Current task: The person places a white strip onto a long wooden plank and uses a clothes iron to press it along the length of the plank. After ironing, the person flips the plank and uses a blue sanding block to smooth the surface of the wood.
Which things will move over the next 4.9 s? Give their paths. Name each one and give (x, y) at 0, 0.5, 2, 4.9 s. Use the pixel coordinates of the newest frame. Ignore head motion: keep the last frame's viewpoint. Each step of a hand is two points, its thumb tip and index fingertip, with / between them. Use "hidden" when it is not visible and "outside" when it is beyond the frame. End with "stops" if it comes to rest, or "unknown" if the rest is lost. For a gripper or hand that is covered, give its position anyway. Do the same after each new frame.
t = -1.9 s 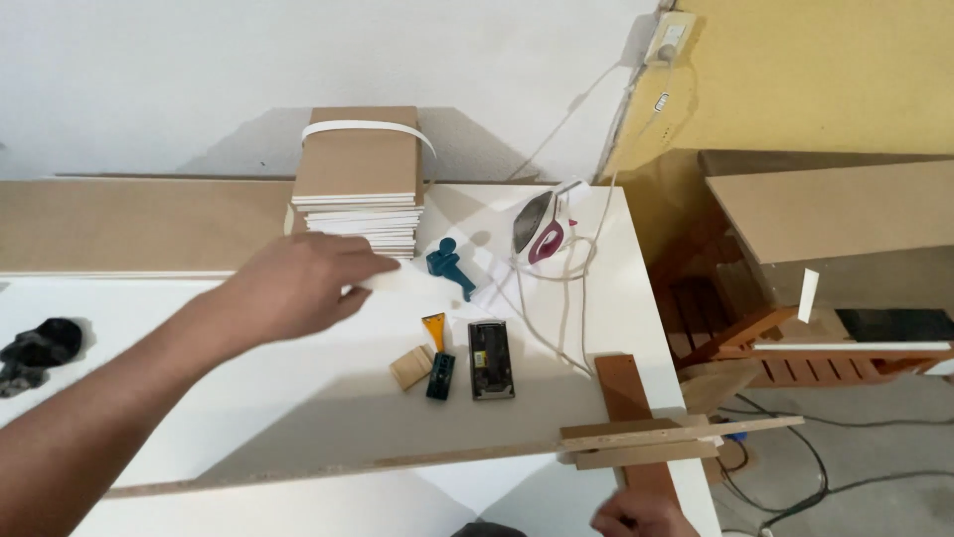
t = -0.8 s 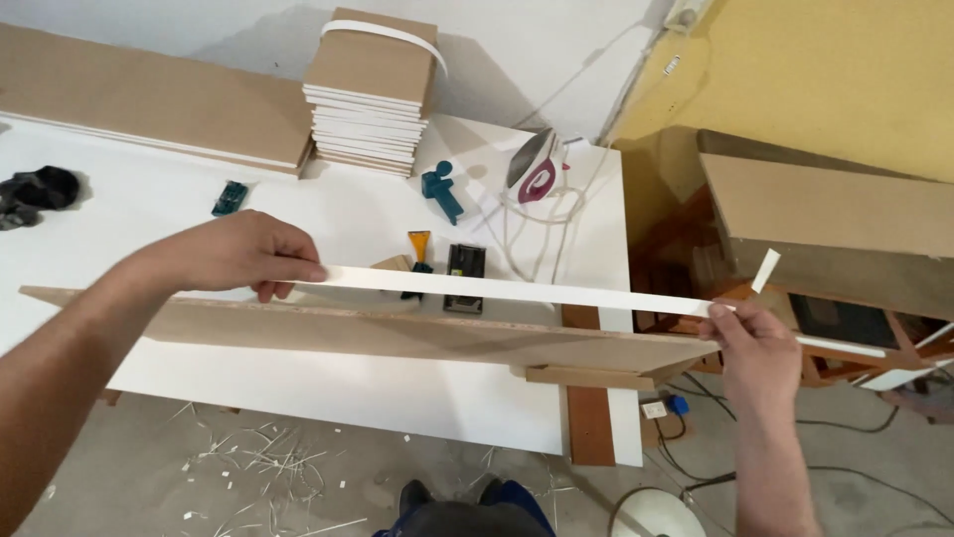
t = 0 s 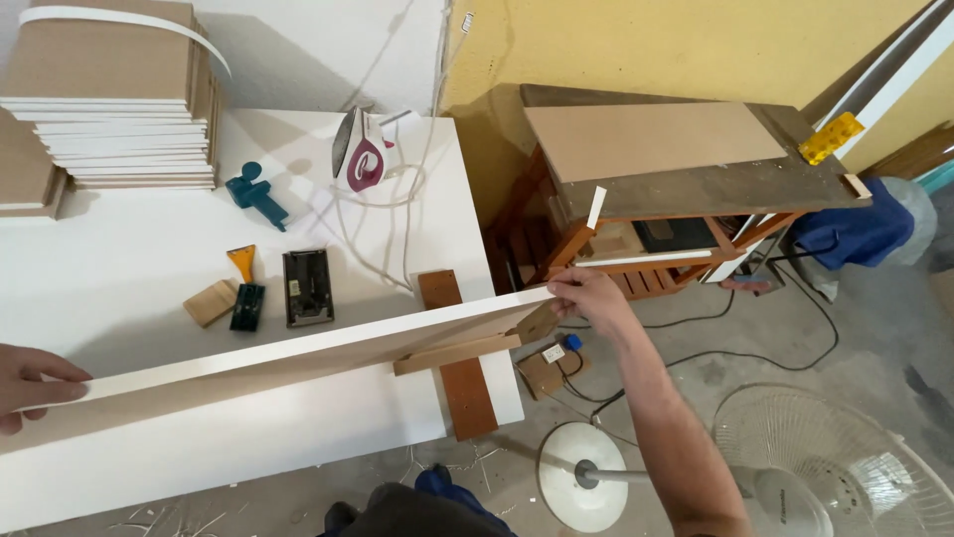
long white edge banding strip: (231, 361) (211, 363) (116, 385) (231, 359)
left hand: (83, 383)/(89, 377) (99, 384)/(95, 394) outside unknown
right hand: (549, 287)/(547, 287) (553, 291)/(555, 293) (345, 389)/(337, 332) (575, 241)/(572, 256)

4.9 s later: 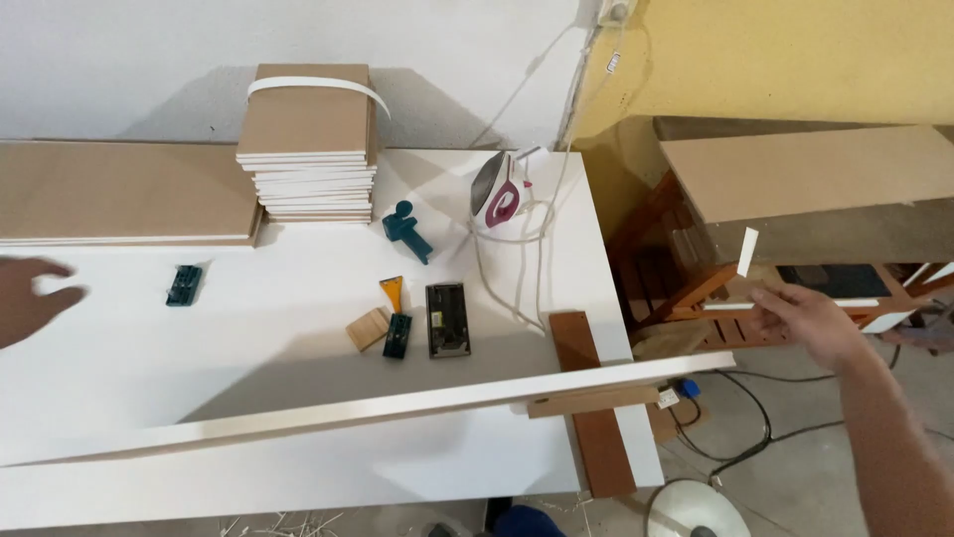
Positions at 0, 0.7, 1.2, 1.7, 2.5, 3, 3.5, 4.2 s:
white and purple clothes iron: (499, 192) (499, 192) (506, 192) outside (629, 262) (618, 269) (631, 273) (631, 273)
white sheet of paper: (456, 248) (475, 235) (475, 236) (421, 135) (555, 280) (686, 421) (734, 343) (686, 366)
right hand: (753, 293)/(746, 309) (531, 200)/(533, 166) (517, 206)/(521, 189) (820, 30)/outside (636, 278)/(655, 276) (638, 285)/(639, 265) (761, 338)/(780, 308) (718, 354)/(712, 346)

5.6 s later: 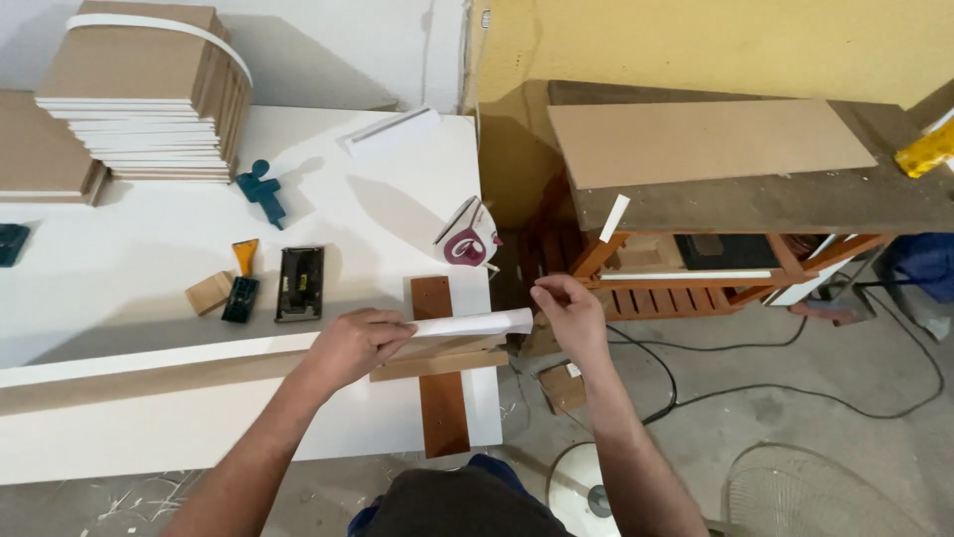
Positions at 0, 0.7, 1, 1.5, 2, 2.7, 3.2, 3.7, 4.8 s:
white and purple clothes iron: (468, 236) (468, 236) (468, 236) (468, 236) (468, 236) (475, 242) (495, 206) (502, 318) (466, 333)
white sheet of paper: (471, 324) (473, 330) (452, 331) (409, 333) (449, 325) (495, 324) (481, 323) (452, 321) (425, 338)
left hand: (405, 340)/(416, 335) (411, 343)/(417, 338) (403, 344)/(408, 339) (328, 346)/(334, 343) (407, 340)/(413, 330) (425, 345)/(425, 347) (422, 337)/(422, 334) (428, 334)/(430, 328) (410, 347)/(411, 341)
right hand: (530, 293)/(529, 286) (519, 313)/(519, 305) (497, 329)/(500, 328) (501, 329)/(502, 330) (497, 326)/(496, 328) (495, 267)/(506, 242) (513, 217)/(520, 200) (531, 338)/(542, 291) (506, 346)/(518, 304)

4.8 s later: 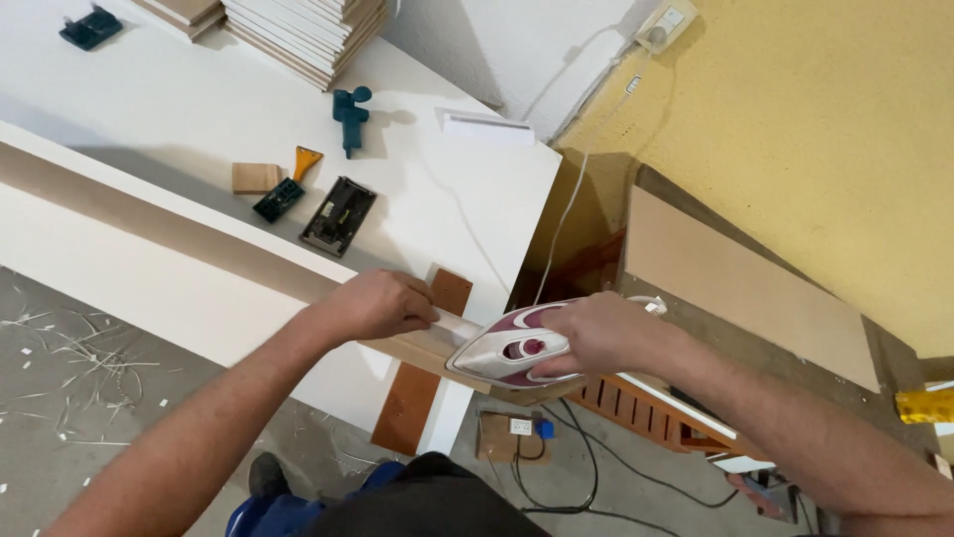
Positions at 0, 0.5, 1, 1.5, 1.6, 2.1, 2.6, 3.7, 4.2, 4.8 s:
long white edge banding strip: (231, 227) (231, 227) (231, 227) (231, 227) (231, 227) (231, 227) (231, 227) (174, 172) (254, 210) (141, 173)
white and purple clothes iron: (522, 348) (476, 332) (439, 315) (546, 345) (536, 344) (479, 319) (480, 316) (365, 257) (345, 256) (332, 258)
white sheet of paper: (458, 328) (416, 310) (506, 349) (456, 313) (453, 312) (435, 302) (417, 296) (229, 214) stops
left hand: (426, 327)/(430, 322) (386, 308)/(395, 302) (384, 297)/(386, 291) (382, 292)/(385, 287) (382, 291)/(385, 287) (394, 296)/(394, 283) (399, 302)/(394, 307) (249, 226)/(248, 218) (238, 222)/(252, 214) (230, 228)/(239, 224)
right hand: (529, 377)/(557, 344) (483, 361)/(509, 326) (445, 344)/(469, 306) (554, 372)/(574, 344) (542, 371)/(566, 341) (484, 342)/(500, 311) (480, 339)/(494, 309) (345, 278)/(380, 243) (328, 270)/(366, 239) (320, 276)/(356, 243)

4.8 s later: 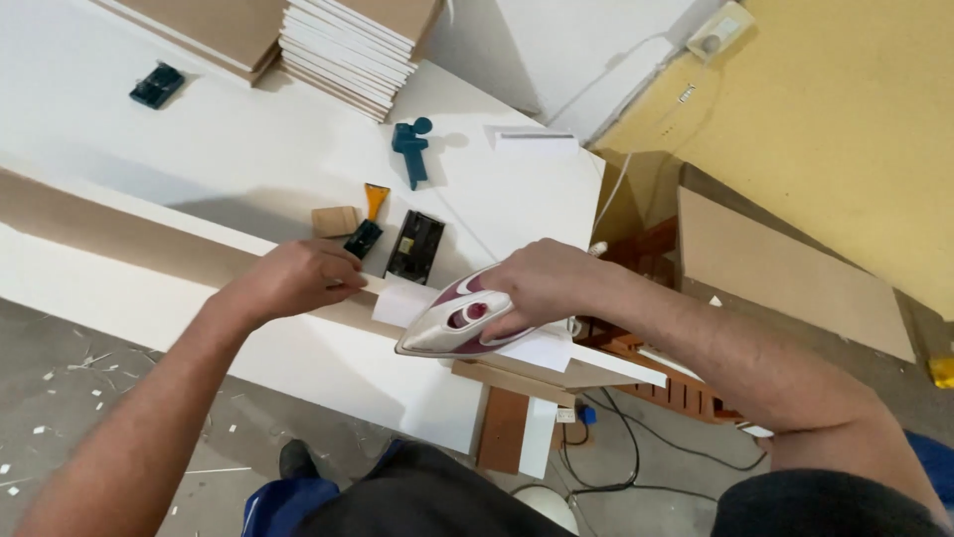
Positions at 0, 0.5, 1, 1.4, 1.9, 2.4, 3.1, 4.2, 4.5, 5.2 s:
long white edge banding strip: (268, 249) (260, 248) (266, 249) (314, 259) (314, 259) (257, 228) (262, 238) (231, 250) (220, 245) (188, 235)
white and purple clothes iron: (465, 318) (491, 323) (441, 316) (504, 330) (433, 309) (388, 283) (388, 277) (411, 312) (341, 290) (338, 288)
white sheet of paper: (410, 304) (410, 304) (410, 304) (410, 304) (361, 287) (275, 260) stops
left hand: (352, 290)/(358, 286) (351, 291)/(354, 287) (350, 291)/(354, 289) (372, 303)/(361, 304) (325, 289)/(324, 296) (256, 236)/(278, 186) (243, 247)/(250, 239) (215, 263)/(212, 254) (223, 262)/(217, 253) (217, 262)/(204, 262)
right hand: (479, 346)/(495, 306) (507, 352)/(524, 316) (453, 347)/(478, 307) (516, 358)/(533, 322) (443, 333)/(468, 300) (390, 301)/(419, 265) (387, 296)/(420, 265) (421, 338)/(446, 304) (352, 319)/(383, 280) (340, 324)/(371, 289)

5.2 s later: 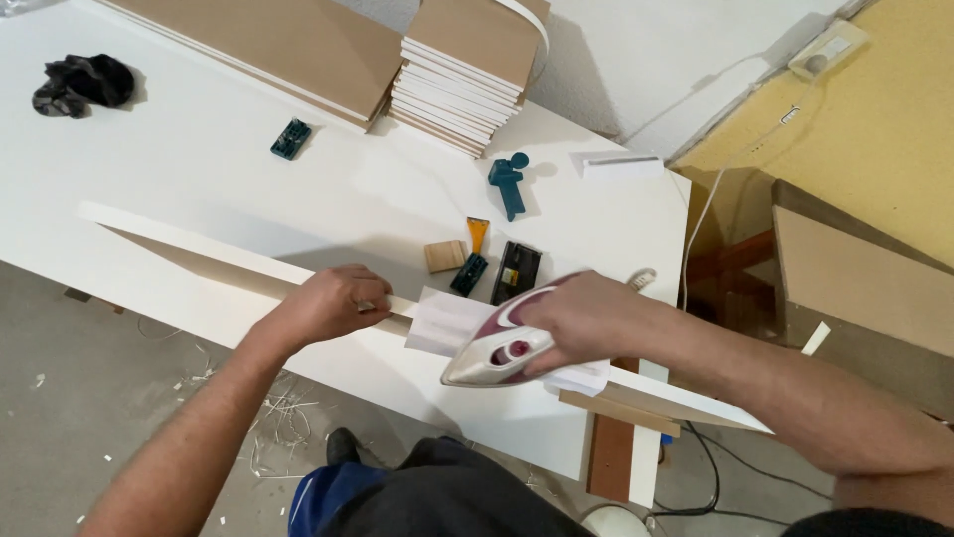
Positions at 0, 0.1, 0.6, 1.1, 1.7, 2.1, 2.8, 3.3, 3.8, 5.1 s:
long white edge banding strip: (405, 307) (407, 309) (400, 309) (417, 312) (400, 310) (400, 310) (256, 265) (231, 262) (215, 262) (257, 266)
white and purple clothes iron: (510, 343) (544, 355) (445, 324) (565, 364) (569, 366) (516, 353) (455, 334) (374, 308) (348, 308) (425, 334)
white sheet of paper: (455, 322) (455, 322) (455, 322) (455, 322) (500, 338) (444, 325) (307, 281) stops
left hand: (383, 313)/(375, 313) (384, 313)/(374, 313) (384, 314)/(378, 313) (382, 314)/(375, 313) (426, 346)/(414, 337) (376, 326)/(374, 330) (256, 275)/(267, 270) (256, 275)/(254, 275) (246, 276)/(240, 278) (240, 280)/(238, 280)
right hand: (518, 377)/(537, 343) (547, 391)/(566, 353) (461, 347)/(477, 309) (575, 399)/(592, 362) (582, 405)/(599, 366) (528, 383)/(548, 346) (467, 364)/(491, 328) (383, 333)/(417, 299) (360, 339)/(388, 298) (434, 369)/(466, 327)

